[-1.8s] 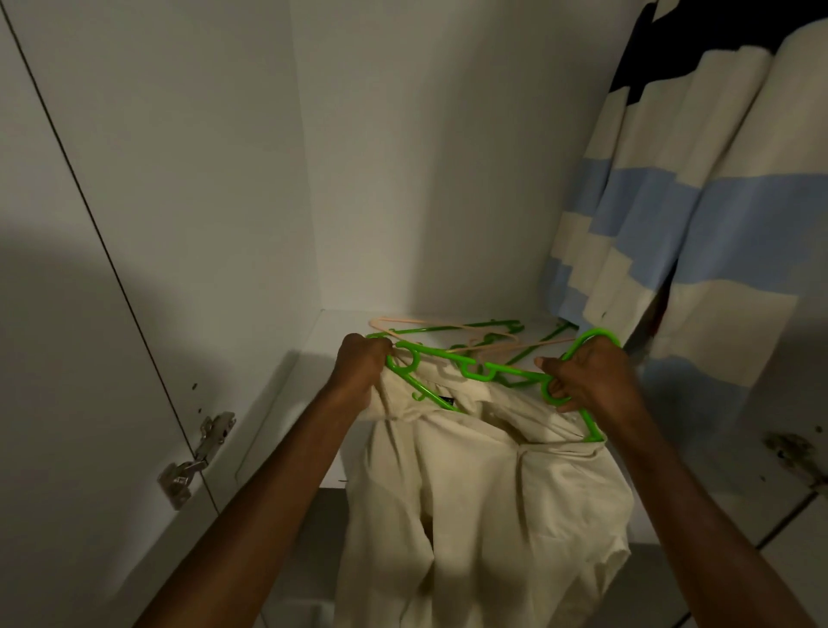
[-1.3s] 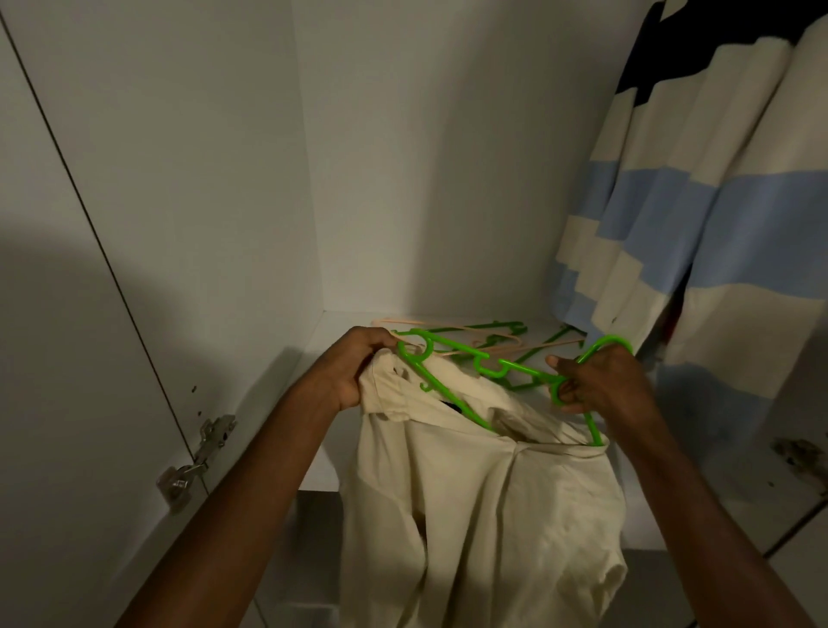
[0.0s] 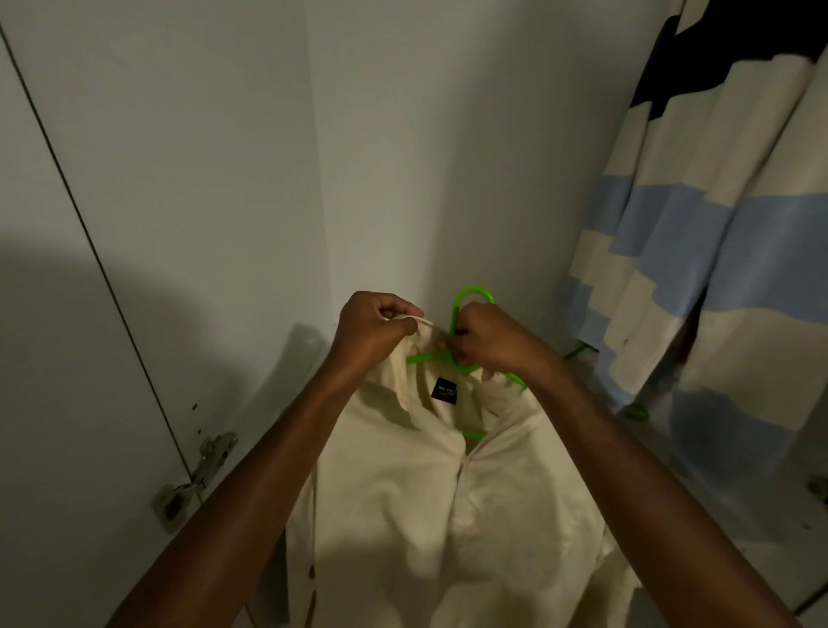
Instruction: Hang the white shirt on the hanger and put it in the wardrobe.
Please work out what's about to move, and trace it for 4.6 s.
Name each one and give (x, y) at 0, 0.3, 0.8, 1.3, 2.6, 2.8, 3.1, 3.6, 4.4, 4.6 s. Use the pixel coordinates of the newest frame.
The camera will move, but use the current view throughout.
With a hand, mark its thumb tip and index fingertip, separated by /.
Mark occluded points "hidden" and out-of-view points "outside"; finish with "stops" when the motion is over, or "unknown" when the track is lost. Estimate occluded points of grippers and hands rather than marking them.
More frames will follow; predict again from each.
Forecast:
white button-up shirt: (455, 511) (453, 496) (452, 515) (456, 520) stops
green plastic hanger: (455, 356) (439, 354) (437, 390) stops
left hand: (411, 326)/(421, 316) (408, 354)/(401, 346) (394, 419)/(367, 376) (440, 420)/(427, 425) (442, 426)/(440, 416) (440, 420)/(437, 412) (437, 415)/(434, 408) (447, 419)/(448, 412) stops
right hand: (446, 343)/(463, 360) (431, 355)/(442, 362) (481, 416)/(489, 426) (474, 426)/(477, 430) (488, 418)/(490, 413) (488, 417)/(492, 412) (485, 414)/(492, 420) (460, 426)/(458, 425) (464, 430)/(463, 423) (466, 430)/(466, 421)

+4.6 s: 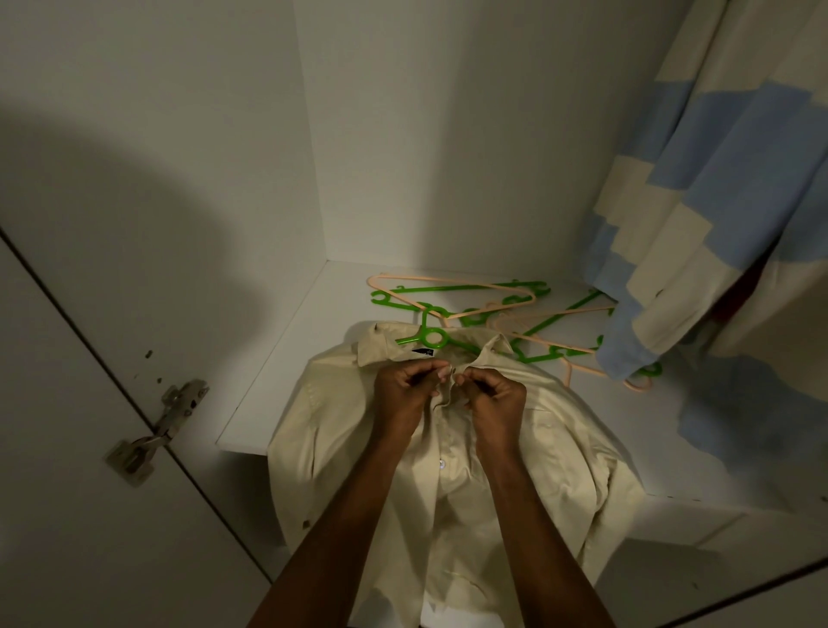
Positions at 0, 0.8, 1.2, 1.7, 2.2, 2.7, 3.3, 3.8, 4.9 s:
left hand: (442, 372)/(443, 364) (442, 376)/(442, 364) (450, 379)/(445, 367) (441, 375)/(432, 363) (437, 373)/(422, 354) (386, 349)/(364, 353) (429, 341)/(419, 340) (425, 341)/(421, 341) (436, 349)/(433, 344)
right hand: (462, 382)/(461, 373) (456, 383)/(452, 374) (454, 382)/(453, 375) (453, 378)/(452, 378) (456, 378)/(455, 382) (466, 320)/(476, 350) (472, 358)/(485, 352) (464, 356)/(473, 350) (448, 353)/(446, 354)

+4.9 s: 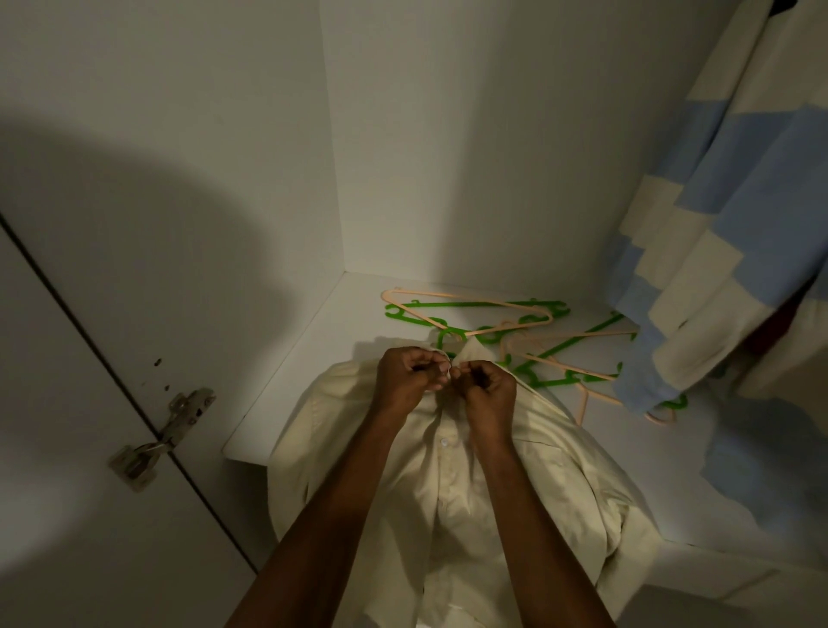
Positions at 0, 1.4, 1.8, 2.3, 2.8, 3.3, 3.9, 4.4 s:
left hand: (445, 369)/(443, 363) (441, 382)/(439, 370) (432, 379)/(437, 375) (434, 380)/(439, 382) (431, 377)/(440, 378) (432, 384)/(438, 386) (407, 385)/(410, 381) (411, 372)/(399, 368)
right hand: (458, 374)/(455, 374) (448, 380)/(447, 382) (442, 377)/(449, 392) (440, 388)/(452, 396) (436, 381)/(447, 389) (433, 387)/(447, 394) (443, 389)/(452, 388) (463, 354)/(485, 374)

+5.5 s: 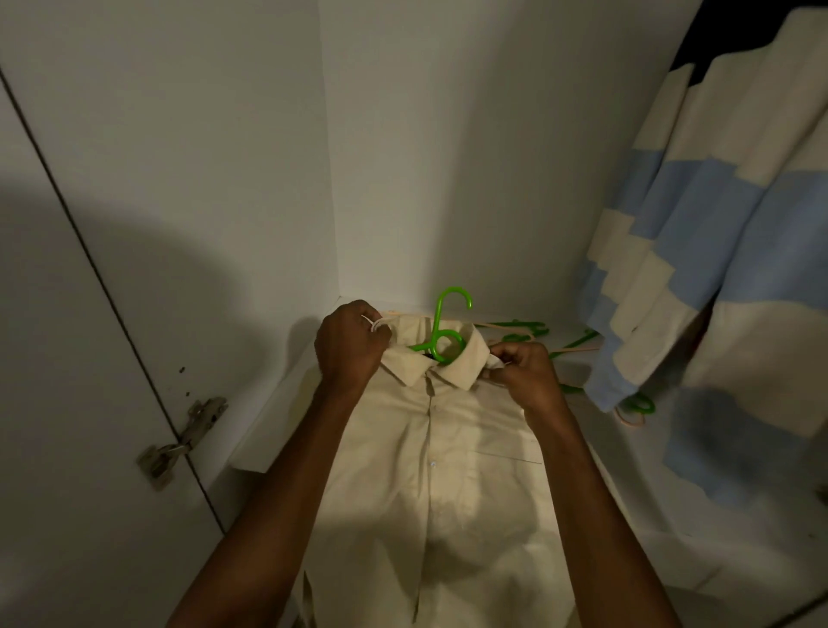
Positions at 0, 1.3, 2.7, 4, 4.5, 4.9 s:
white button-up shirt: (433, 489) (419, 524) (429, 521) (428, 490) (439, 506) (439, 520)
green plastic hanger: (445, 344) (411, 307) (441, 320) (464, 310) (464, 326) (432, 346)
left hand: (386, 332)/(379, 326) (417, 297)/(406, 288) (442, 314)/(446, 296) (325, 325)/(337, 307) (354, 297)/(358, 286) (356, 359)/(356, 342)
right hand: (481, 381)/(478, 362) (626, 414)/(627, 406) (548, 390)/(534, 373) (565, 385)/(567, 388) (592, 404)/(577, 396) (548, 407)/(545, 398)

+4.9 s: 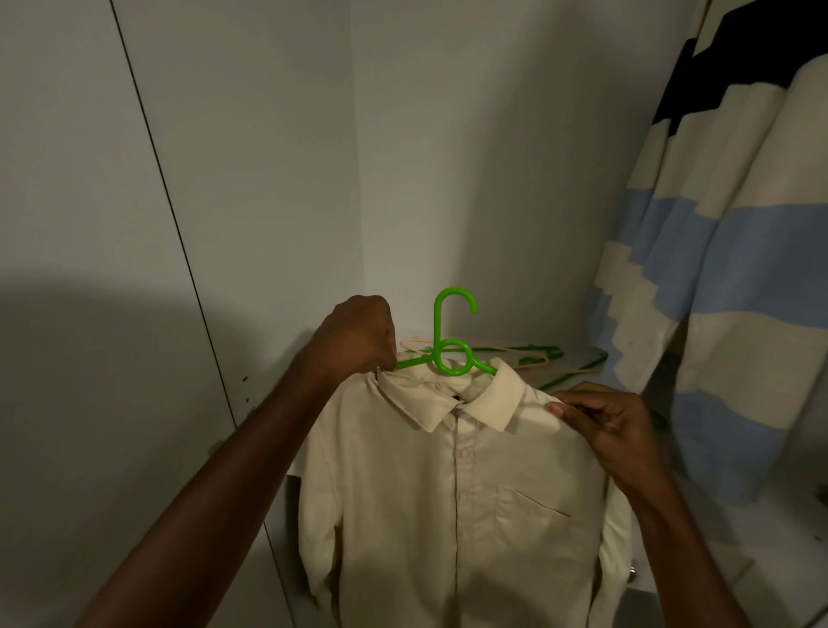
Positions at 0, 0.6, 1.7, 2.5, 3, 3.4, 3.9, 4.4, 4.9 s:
white button-up shirt: (459, 508) (463, 518) (462, 522) (436, 500) (464, 492) (460, 504) (468, 508) (467, 505) (460, 496)
green plastic hanger: (452, 357) (440, 375) (452, 380) (443, 332) (480, 341) (472, 345) (476, 348) (473, 344) (472, 337)
left hand: (387, 368)/(387, 354) (403, 354)/(389, 336) (407, 379)/(419, 365) (444, 328)/(447, 319) (408, 288)/(399, 312) (427, 333)/(416, 348) (424, 350)/(425, 351) (422, 342)/(418, 351) (432, 363)/(422, 341)
right hand: (554, 410)/(550, 402) (543, 413)/(543, 414) (553, 424)/(553, 419) (576, 424)/(576, 408) (528, 384)/(527, 363) (517, 391)/(521, 368) (524, 390)/(527, 366) (518, 389)/(522, 363) (514, 382)/(521, 365)

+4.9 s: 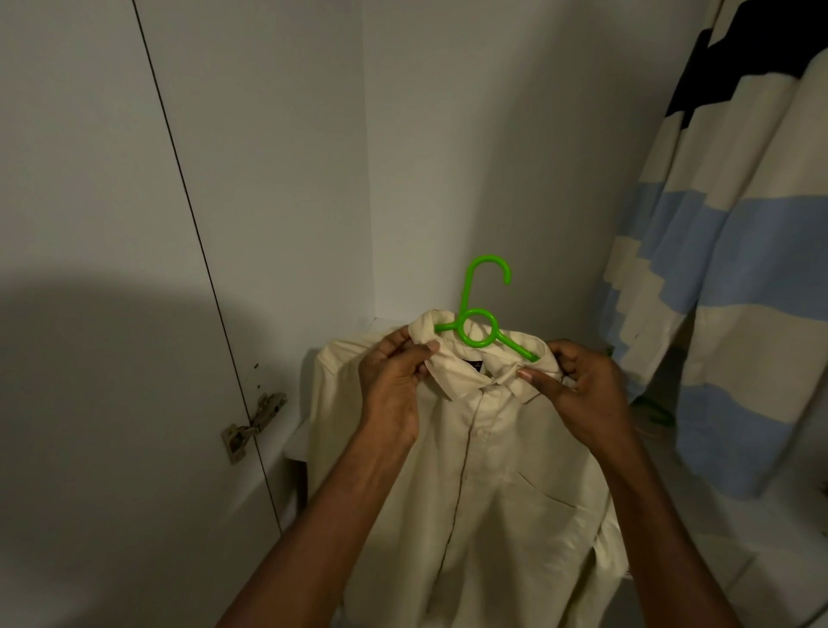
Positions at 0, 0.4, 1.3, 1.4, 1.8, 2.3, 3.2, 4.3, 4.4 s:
white button-up shirt: (463, 482) (467, 487) (462, 450) (469, 442) (547, 407) (552, 351) (518, 350) (511, 303) (512, 288)
green plastic hanger: (477, 328) (483, 326) (474, 259) (482, 246) (538, 197) (568, 125) (519, 161) (531, 84) (522, 61)
left hand: (438, 353)/(428, 330) (428, 350)/(400, 328) (442, 248)/(424, 257) (449, 248)/(435, 245) (392, 283)/(391, 265) (413, 221)/(426, 196) (468, 206)/(479, 199) (453, 139)/(464, 141) (450, 118)/(459, 125)
right hand: (519, 372)/(526, 355) (525, 373)/(534, 355) (594, 351)/(591, 359) (618, 323)/(620, 343) (710, 244)/(707, 271) (719, 248)/(737, 224) (621, 200)/(624, 177) (663, 166)/(676, 152) (684, 122)/(681, 132)

